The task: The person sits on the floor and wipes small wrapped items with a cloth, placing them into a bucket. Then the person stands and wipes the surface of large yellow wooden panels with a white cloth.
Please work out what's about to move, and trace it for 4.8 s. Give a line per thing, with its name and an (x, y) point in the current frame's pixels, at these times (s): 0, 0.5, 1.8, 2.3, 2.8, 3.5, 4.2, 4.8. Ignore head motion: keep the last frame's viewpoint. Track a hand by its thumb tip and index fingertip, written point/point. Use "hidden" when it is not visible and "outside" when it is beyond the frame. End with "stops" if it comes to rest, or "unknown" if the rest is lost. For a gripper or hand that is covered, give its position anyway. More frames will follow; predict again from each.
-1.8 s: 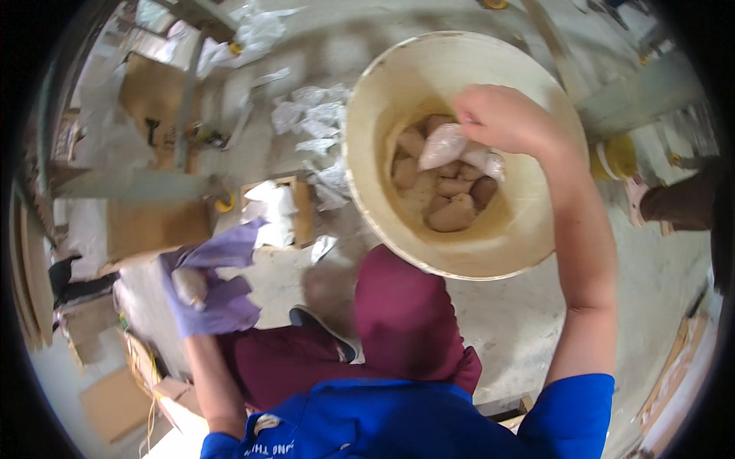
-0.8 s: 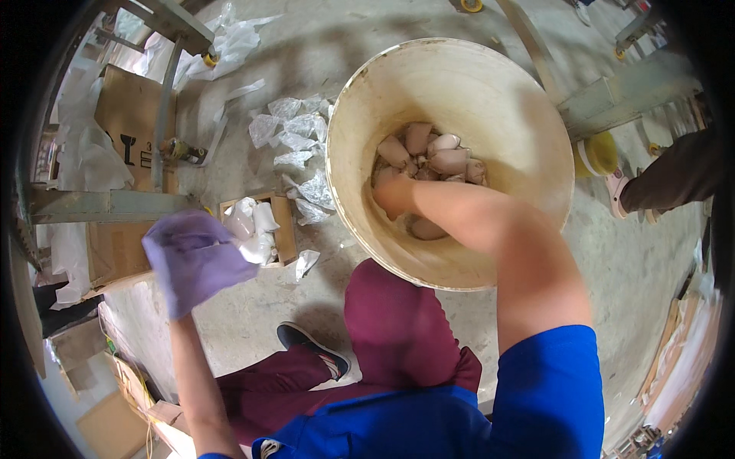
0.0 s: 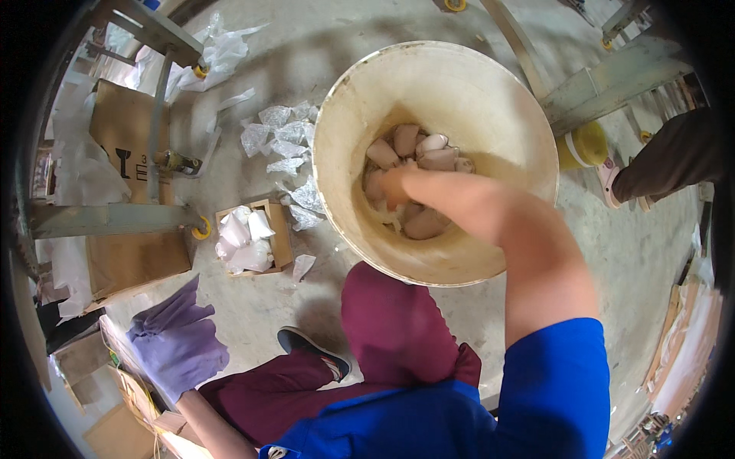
purple cloth: (178, 342) (171, 348) (163, 296) (164, 310) (156, 340) (162, 350) (232, 270) (224, 242)
crumpled clear plastic wrapper: hidden hidden (306, 53) (296, 130) (296, 130) (296, 130) hidden hidden
left hand: (152, 328)/(152, 324) (155, 330)/(150, 328) (167, 266)/(158, 255) (148, 288)/(145, 289) (133, 325)/(133, 325) (145, 335)/(143, 333) (258, 253)/(239, 234) (210, 196)/(217, 198)
right hand: (397, 208)/(393, 197) (404, 222)/(401, 218) outside (415, 99)/(433, 100) (396, 177)/(388, 173) (421, 209)/(417, 200) (273, 245)/(276, 210) (252, 231)/(248, 211)

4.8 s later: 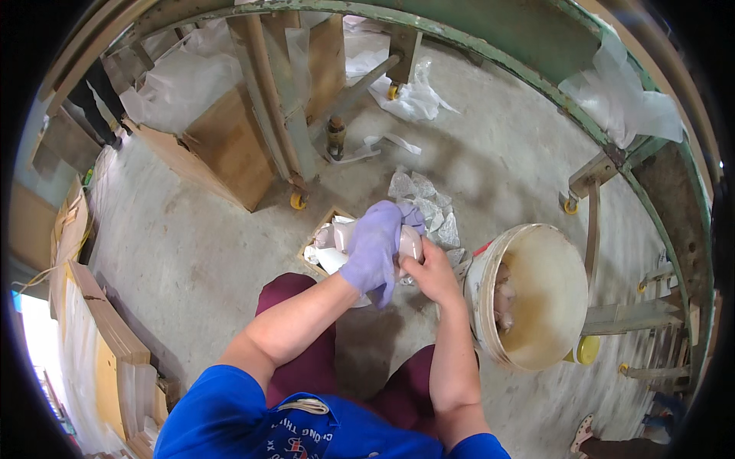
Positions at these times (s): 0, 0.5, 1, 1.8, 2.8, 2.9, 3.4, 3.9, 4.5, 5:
purple cloth: (379, 247) (387, 246) (388, 251) (417, 237) (391, 252) (389, 245) (394, 255) (417, 253) (375, 259) (384, 252)
pale pink wrapped pouch: (409, 244) (415, 248) (417, 255) (397, 210) (417, 235) (416, 234) (413, 226) (411, 239) (399, 251) (394, 221)
left hand: (405, 212)/(405, 217) (409, 207)/(416, 222) (419, 212)/(424, 221) (423, 238)/(416, 196) (412, 213)/(417, 212) (409, 217)/(411, 213) (406, 193)/(424, 205) (417, 206)/(427, 230) (411, 234)/(419, 224) (393, 193)/(411, 209)
right hand: (406, 260)/(405, 243) (408, 264)/(415, 244) (432, 237)/(428, 228) (453, 231)/(430, 219) (433, 244)/(427, 228) (407, 246)/(406, 236) (431, 234)/(428, 217) (451, 235)/(463, 225) (409, 259)/(413, 253) (451, 236)/(457, 219)

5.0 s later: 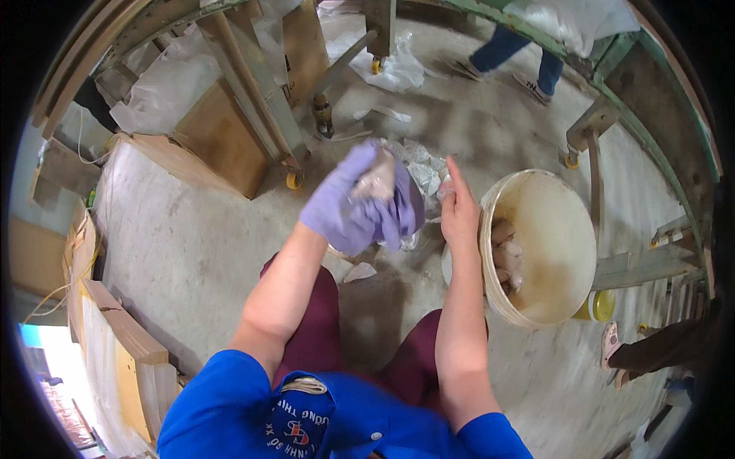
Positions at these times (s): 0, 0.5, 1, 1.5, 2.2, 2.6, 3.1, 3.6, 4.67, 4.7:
purple cloth: (370, 210) (353, 201) (388, 216) (376, 207) (334, 174) (265, 201) (233, 212) (227, 202) (278, 191) (273, 191)
small wooden box of pouches: (322, 214) (322, 214) (322, 214) (322, 214) (322, 214) (322, 214) (322, 214) (333, 216) (358, 155) (358, 155)
pale pink wrapped pouch: (377, 178) (381, 206) (380, 193) (379, 179) (326, 152) (229, 176) (211, 205) (201, 205) (327, 208) (333, 209)
small clear plastic scrap: (359, 272) (359, 272) (359, 272) (359, 272) (359, 272) (359, 272) (443, 188) hidden hidden hidden
pile of clear plastic wrappers: (421, 174) (421, 174) (421, 174) (421, 174) (421, 174) (421, 174) (444, 169) stops
left hand: (370, 151)/(393, 165) (386, 191)/(384, 177) (402, 183)/(408, 175) (362, 151)/(378, 159) (318, 121)/(342, 129) (259, 193)/(250, 152) (219, 181)/(225, 174) (199, 182)/(218, 171) (304, 181)/(299, 159) (302, 181)/(296, 158)
right hand: (441, 190)/(446, 173) (397, 174)/(389, 160) (412, 184)/(417, 161) (417, 176)/(391, 172) (396, 214)/(397, 221) (331, 295)/(341, 299) (427, 194)/(441, 186) (347, 246)/(347, 267) (315, 190)/(315, 177) (322, 191)/(320, 181)

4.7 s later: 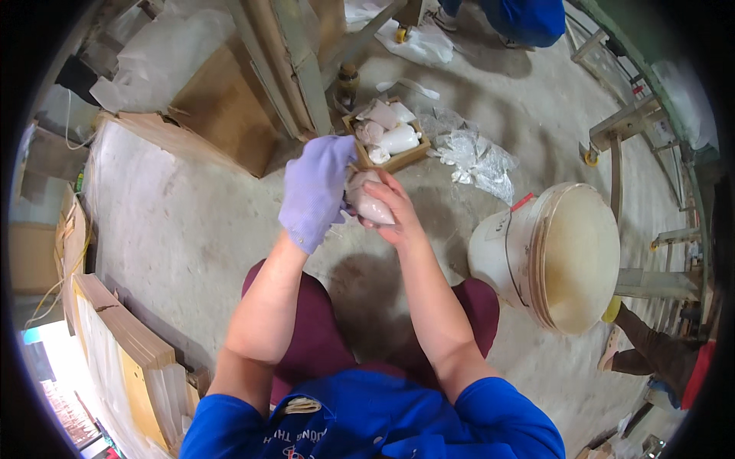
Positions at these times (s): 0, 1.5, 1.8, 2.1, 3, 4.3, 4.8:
purple cloth: (316, 186) (442, 256) (508, 230) (540, 226) (466, 154) (457, 163) (445, 159)
pale pink wrapped pouch: (371, 199) (406, 190) stops
pale pink wrapped pouch: hidden (537, 237) (564, 235) (576, 213) (510, 149) (477, 171) (465, 166)
left hand: (352, 174)/(347, 146) (485, 250)/(468, 199) (538, 179)/(542, 209) (561, 175)/(578, 196) (501, 126)/(486, 122) (486, 147)/(488, 138) (474, 137)/(469, 124)
right hand: (371, 184)/(363, 169) (533, 261)/(530, 251) (577, 241)/(578, 229) (581, 250)/(597, 244) (523, 158)/(530, 142) (469, 171)/(480, 160) (462, 171)/(456, 168)

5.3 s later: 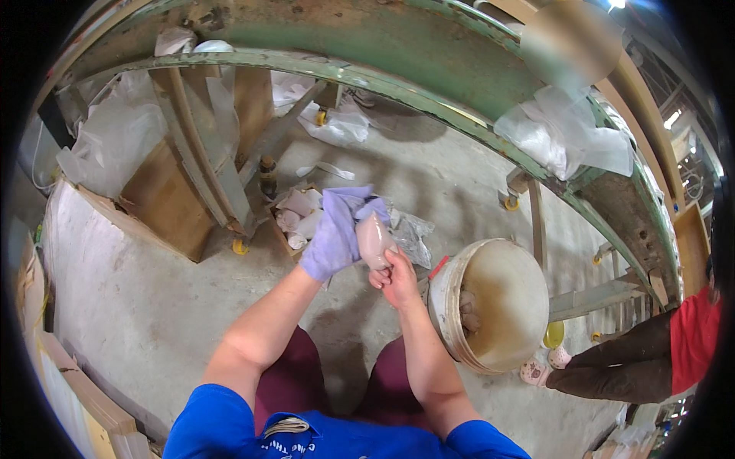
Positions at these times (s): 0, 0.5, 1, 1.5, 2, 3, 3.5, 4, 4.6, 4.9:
purple cloth: (341, 227) (343, 239) (278, 224) (320, 239) (332, 252) (315, 242) (326, 236) (325, 243) (303, 246) (245, 222)
pale pink wrapped pouch: (374, 241) (367, 252) (353, 268) (341, 270) stops
pale pink wrapped pouch: hidden hidden hidden hidden (466, 316) (347, 245) (354, 242) (363, 233) (338, 240) (348, 249)
left hand: (373, 211)/(367, 194) (364, 217)/(360, 214) (260, 172)/(297, 192) (320, 187)/(328, 203) (345, 205)/(341, 217) (327, 197)/(349, 211) (348, 208)/(343, 201) (354, 218)/(349, 200) (323, 212)/(322, 208) (254, 184)/(260, 198)
right hand: (390, 249)/(381, 250) (372, 248)/(360, 244) (346, 263)/(349, 264) (481, 289)/(487, 295) (469, 320)/(472, 316) (349, 254)/(345, 246) (374, 229)/(362, 234) (380, 225)/(362, 231) (357, 227)/(345, 238) (348, 245)/(352, 249)

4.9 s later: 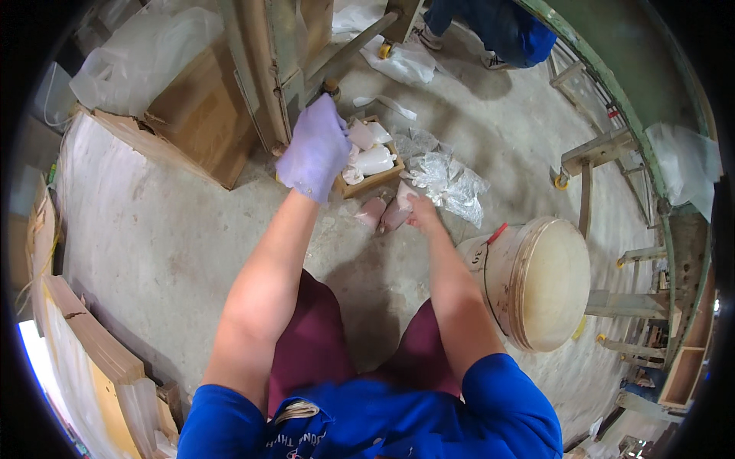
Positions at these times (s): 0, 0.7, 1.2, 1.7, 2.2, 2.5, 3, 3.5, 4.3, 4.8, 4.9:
purple cloth: (315, 149) (383, 174) (395, 213) (476, 237) (374, 165) (357, 167) (296, 145) (329, 169) (454, 210) (476, 235) (462, 227)
pale pink wrapped pouch: (407, 195) (390, 205) (390, 205) (390, 205) (390, 205) (390, 205) (390, 205) (390, 205) (390, 205) (390, 205) hidden
pale pink wrapped pouch: hidden hidden hidden (550, 258) (411, 176) (396, 179) (381, 202) (371, 212) stops
pale pink wrapped pouch: hidden hidden hidden hidden hidden hidden hidden hidden (512, 274) (515, 230) hidden
left hand: (335, 108)/(337, 124) (390, 116)/(409, 139) (391, 135)/(408, 165) (512, 244)/(502, 225) (382, 106)/(403, 122) (386, 131)/(385, 132) (322, 138)/(315, 128) (318, 126)/(323, 126) (471, 210)/(459, 188) (518, 237)/(514, 217) (497, 224)/(494, 204)
right hand: (407, 191)/(408, 196) (532, 258)/(534, 263) (497, 257)/(498, 256) (575, 260)/(574, 251) (407, 208)/(424, 166) (382, 196)/(380, 169) (380, 199)/(382, 204) (536, 257)/(538, 265) (516, 277)/(515, 277) (516, 257)/(518, 251) (479, 240)/(485, 236)

